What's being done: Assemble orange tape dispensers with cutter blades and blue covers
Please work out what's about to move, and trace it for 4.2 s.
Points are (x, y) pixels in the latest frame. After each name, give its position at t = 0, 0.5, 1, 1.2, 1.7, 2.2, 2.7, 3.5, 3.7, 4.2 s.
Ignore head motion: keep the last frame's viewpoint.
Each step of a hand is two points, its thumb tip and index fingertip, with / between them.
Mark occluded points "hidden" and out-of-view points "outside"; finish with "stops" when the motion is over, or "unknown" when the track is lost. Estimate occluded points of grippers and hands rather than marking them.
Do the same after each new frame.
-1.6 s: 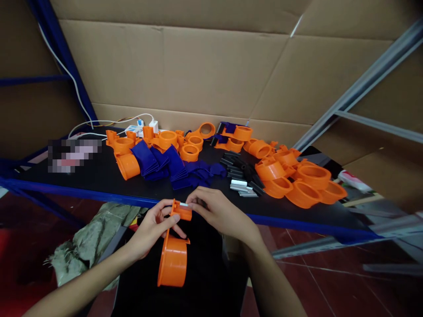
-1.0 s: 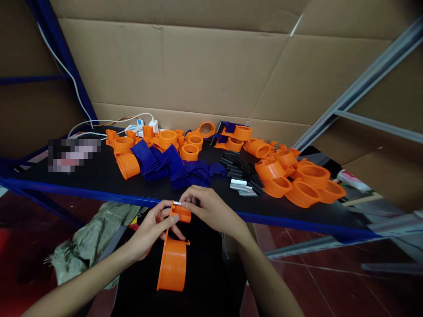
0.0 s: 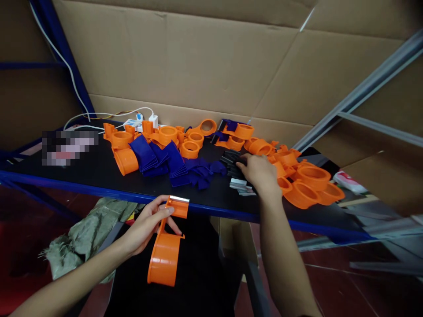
orange tape dispenser body: (165, 246) (168, 244) (176, 245) (175, 245) (172, 244) (154, 241) (154, 243) (163, 245) stops
serrated metal blade: (180, 198) (177, 195) (174, 194) (173, 193) (170, 192) (161, 192) (163, 193) (157, 194) stops
black plastic blade holder: (233, 159) (223, 162) (178, 193) (178, 198) (170, 197) (162, 197) (164, 198) (158, 201) stops
small blue end cap: hidden hidden hidden hidden hidden hidden (213, 172) (175, 205) (174, 202) hidden
left hand: (174, 207)/(177, 200) (173, 204)/(175, 198) (174, 205)/(175, 196) (173, 205)/(174, 196) (171, 207)/(170, 194) (164, 198)/(167, 197) (166, 199)/(168, 197) (163, 199)/(159, 193) stops
right hand: (237, 162)/(240, 158) (231, 166)/(226, 161) (190, 196)/(184, 191) (188, 199)/(183, 194) (179, 201)/(181, 204) (216, 172)/(210, 156) (208, 180)/(205, 164) (174, 197)/(178, 212) (174, 195)/(180, 212) (169, 199)/(175, 211)

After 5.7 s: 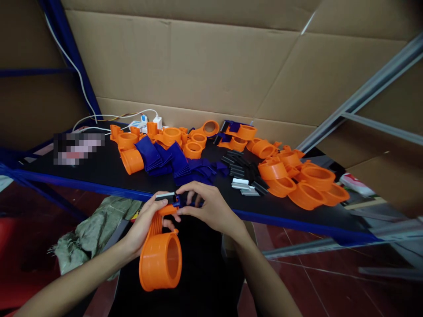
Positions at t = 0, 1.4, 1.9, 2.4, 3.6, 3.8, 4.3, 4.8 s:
orange tape dispenser body: (159, 247) (184, 250) (168, 222) (146, 210) (175, 213) (174, 214) (160, 223) (159, 216)
serrated metal blade: (165, 195) (166, 191) hidden hidden hidden hidden (147, 221) (146, 215)
black plastic blade holder: (166, 199) (168, 197) (153, 189) hidden hidden hidden hidden hidden
small blue end cap: (178, 201) (181, 198) (166, 197) hidden (153, 187) (154, 188) (148, 243) (150, 235)
blue plastic cover: hidden hidden hidden hidden (179, 192) (178, 194) (178, 230) (176, 223)
left hand: (170, 200)/(171, 195) (159, 206)/(172, 188) (149, 197)/(156, 179) (140, 185)/(155, 173) (158, 190)/(159, 185) (159, 193)/(160, 185) (168, 251)/(165, 201) (167, 238)/(159, 194)
right hand: (179, 211)/(177, 195) (180, 210)/(178, 194) (177, 221)/(167, 210) (182, 169)/(179, 182) (184, 204)/(179, 193) (183, 208)/(179, 198) (175, 224)/(181, 207) (178, 213)/(177, 203)

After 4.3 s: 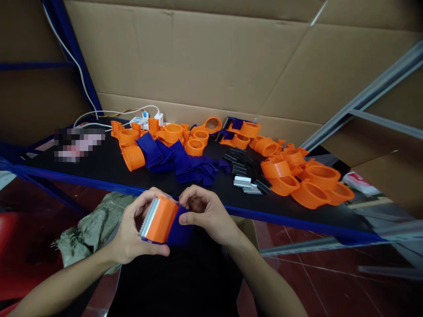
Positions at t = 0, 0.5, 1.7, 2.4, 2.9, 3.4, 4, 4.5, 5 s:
orange tape dispenser body: (162, 220) (161, 213) (217, 147) stops
blue plastic cover: (180, 227) (178, 220) (223, 136) hidden hidden hidden hidden hidden hidden
orange tape dispenser body: (275, 166) (275, 166) (275, 166) (275, 166) (278, 167) (280, 167) (288, 153) (188, 237) (163, 231)
left hand: (170, 248)/(167, 198) (168, 236)/(160, 191) (178, 207)/(189, 211) (184, 214)/(193, 220) (186, 217)/(194, 222) (187, 217)/(195, 221) (188, 218)/(196, 221) (168, 196)/(189, 191) (171, 194)/(178, 195)
right hand: (177, 222)/(183, 204) (180, 211)/(179, 201) (224, 144)/(226, 143) (224, 139)/(228, 147) (249, 170)/(244, 168) (272, 169)/(277, 164) (290, 155)/(295, 152) (211, 277)/(209, 257) (233, 182)/(229, 176)

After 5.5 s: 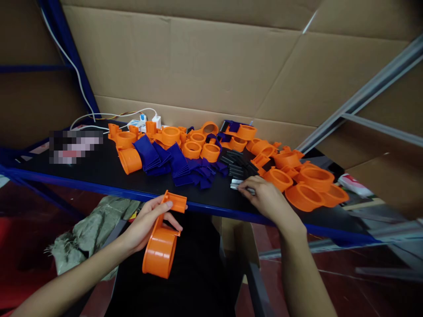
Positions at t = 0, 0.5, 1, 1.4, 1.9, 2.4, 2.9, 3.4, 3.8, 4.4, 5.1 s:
orange tape dispenser body: (161, 240) (163, 243) (169, 249) (171, 251) (168, 250) (165, 246) (165, 246) (165, 246) (164, 247) (175, 240) (163, 238)
serrated metal blade: (236, 186) (235, 184) (188, 203) (184, 202) (178, 202) (181, 200) (181, 199) (183, 200) (182, 201) (175, 195) (166, 190)
black plastic blade holder: hidden hidden hidden hidden hidden hidden hidden (227, 158) (225, 158) (182, 200) (167, 195)
left hand: (173, 200)/(181, 202) (177, 205)/(184, 206) (183, 211)/(187, 209) (185, 214)/(188, 212) (183, 212)/(187, 211) (180, 206)/(185, 208) (179, 206)/(184, 208) (179, 207)/(185, 209) (180, 207)/(186, 208) (178, 207)/(177, 199) (169, 199)/(172, 195)
right hand: (241, 187)/(239, 189) (236, 187)/(236, 189) (196, 201)/(195, 204) (191, 204)/(190, 206) (185, 199)/(190, 206) (205, 172)/(209, 172) (206, 170)/(206, 169) (232, 160)/(233, 159) (228, 160)/(231, 159) (193, 204)/(189, 197) (178, 201)/(174, 188)

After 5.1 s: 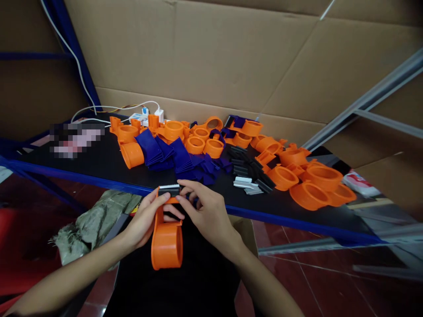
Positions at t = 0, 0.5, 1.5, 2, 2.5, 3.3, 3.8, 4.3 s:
orange tape dispenser body: (166, 234) (157, 236) (159, 236) (159, 237) (160, 236) (159, 236) (164, 236) (175, 237)
black plastic blade holder: (171, 191) (166, 191) (167, 191) (168, 193) (168, 191) (163, 192) (162, 195) (166, 189)
small blue end cap: hidden hidden (206, 181) (204, 188) (184, 191) (179, 195) (176, 199) (180, 191)
left hand: (172, 195)/(175, 191) (166, 189)/(174, 199) (170, 191)/(176, 195) (171, 192)/(176, 197) (168, 189)/(173, 196) (172, 198)/(169, 193) (173, 201)/(171, 196) (161, 195)/(170, 179)
right hand: (181, 197)/(178, 184) (178, 199)/(168, 184) (210, 185)/(203, 179) (206, 193)/(198, 179) (187, 198)/(180, 183) (180, 202)/(172, 187) (183, 205)/(173, 191) (185, 198)/(178, 189)

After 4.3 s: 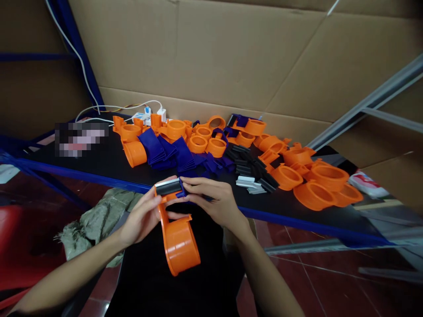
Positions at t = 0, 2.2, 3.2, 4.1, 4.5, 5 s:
orange tape dispenser body: (177, 235) (164, 209) (169, 209) (169, 205) stops
small blue end cap: (182, 189) (152, 179) (147, 183) stops
blue plastic cover: hidden (151, 143) (174, 185) stops
left hand: (163, 193)/(172, 177) (152, 176)/(171, 174) (149, 182)/(160, 174) (148, 184)/(148, 176) (149, 184)/(147, 175) (151, 186)/(147, 177)
right hand: (187, 196)/(180, 187) (154, 143)/(158, 138) (179, 199)/(185, 191) (177, 202)/(182, 190) (175, 203)/(180, 190) (175, 201)/(179, 189)

